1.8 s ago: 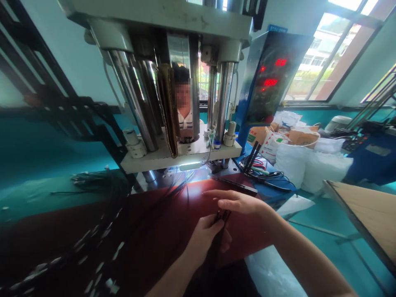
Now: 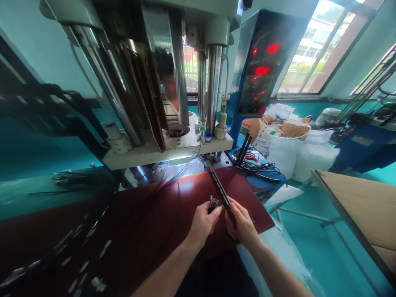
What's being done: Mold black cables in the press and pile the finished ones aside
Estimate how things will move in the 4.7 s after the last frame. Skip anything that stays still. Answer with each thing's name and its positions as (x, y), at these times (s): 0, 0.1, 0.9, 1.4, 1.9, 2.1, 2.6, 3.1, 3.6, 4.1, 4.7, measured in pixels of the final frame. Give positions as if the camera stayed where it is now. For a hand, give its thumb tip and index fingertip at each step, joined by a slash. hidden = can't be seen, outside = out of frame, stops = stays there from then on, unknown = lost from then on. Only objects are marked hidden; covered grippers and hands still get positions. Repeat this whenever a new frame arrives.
bunch of black cables with bare connectors: (212, 210) (215, 210) (218, 210) (215, 209) (219, 211) (221, 211) (224, 215) (216, 213) (213, 213) (210, 210) (205, 211)
left hand: (223, 207)/(221, 212) (225, 210)/(225, 209) (227, 211)/(227, 208) (222, 209)/(225, 208) (226, 211)/(228, 208) (226, 211)/(228, 209) (233, 215)/(229, 218) (230, 213)/(221, 218) (221, 209)/(219, 216) (224, 212)/(215, 215) (211, 201)/(210, 207)

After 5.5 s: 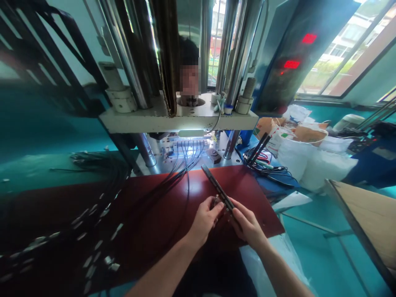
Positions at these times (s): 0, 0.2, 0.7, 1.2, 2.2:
left hand: (224, 203)/(222, 205) (217, 199)/(213, 204) (221, 202)/(216, 208) (217, 199)/(214, 202) (209, 193)/(207, 198)

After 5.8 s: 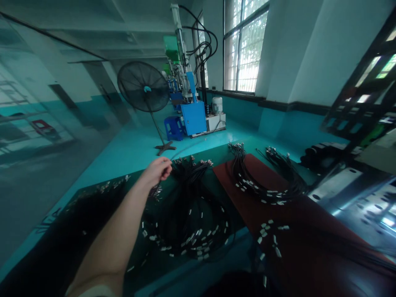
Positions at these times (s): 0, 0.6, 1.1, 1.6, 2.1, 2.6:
single black cable: (173, 158) (187, 90) (177, 140) (195, 174) hidden hidden
left hand: (170, 163)/(170, 165) (174, 134)/(182, 133) (173, 154)/(173, 154) (192, 184)/(192, 176) (223, 217)/(227, 215) (222, 213)/(227, 209)

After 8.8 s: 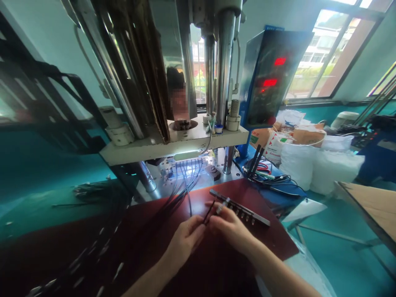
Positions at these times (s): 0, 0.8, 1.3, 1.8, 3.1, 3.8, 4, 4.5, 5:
dark metal jig bar: (241, 208) (241, 208) (241, 208) (234, 203) (237, 212) (238, 213) (237, 213) (235, 214) (234, 209)
bunch of black cables with bare connectors: (243, 219) (243, 219) (243, 219) (243, 219) (236, 220) (237, 220) (236, 219) (235, 220) (226, 215)
single black cable: (208, 213) (143, 181) (206, 201) (215, 204) (219, 203) (218, 203) (218, 202) (217, 203) hidden
bunch of black cables with molded plugs: (184, 191) (184, 191) (184, 191) (184, 191) (184, 191) (184, 191) (184, 191) (184, 191) (183, 181)
left hand: (207, 225)/(206, 231) (160, 194)/(162, 192) (211, 209)/(208, 218) (221, 204)/(221, 208) (226, 199)/(222, 206) (224, 195)/(219, 203) (224, 195)/(218, 202) (220, 196)/(216, 200) (191, 185)/(186, 182)
right hand: (212, 215)/(207, 204) (156, 192)/(145, 197) (212, 181)/(206, 166) (231, 197)/(223, 187) (256, 237)/(240, 209) (258, 237)/(240, 210) (258, 238)/(240, 211) (255, 236)/(236, 211) (250, 230)/(241, 216)

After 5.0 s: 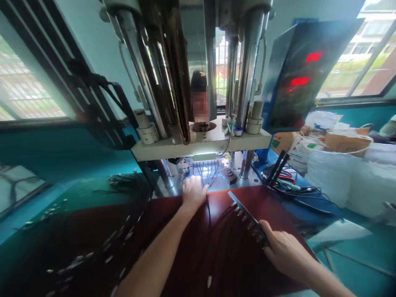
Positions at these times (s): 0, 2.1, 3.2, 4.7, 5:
bunch of black cables with bare connectors: (242, 224) (228, 213) hidden hidden hidden
bunch of black cables with molded plugs: (199, 181) (210, 189) (244, 229) (242, 215) (244, 217)
dark metal jig bar: hidden hidden (279, 204) (270, 212) (270, 212)
translucent plastic sprue: hidden hidden (253, 198) (337, 233) (375, 272)
left hand: (207, 186)/(202, 183) (207, 175)/(218, 178) (260, 244)/(263, 257) (229, 215)/(236, 210) (228, 215)/(235, 210)

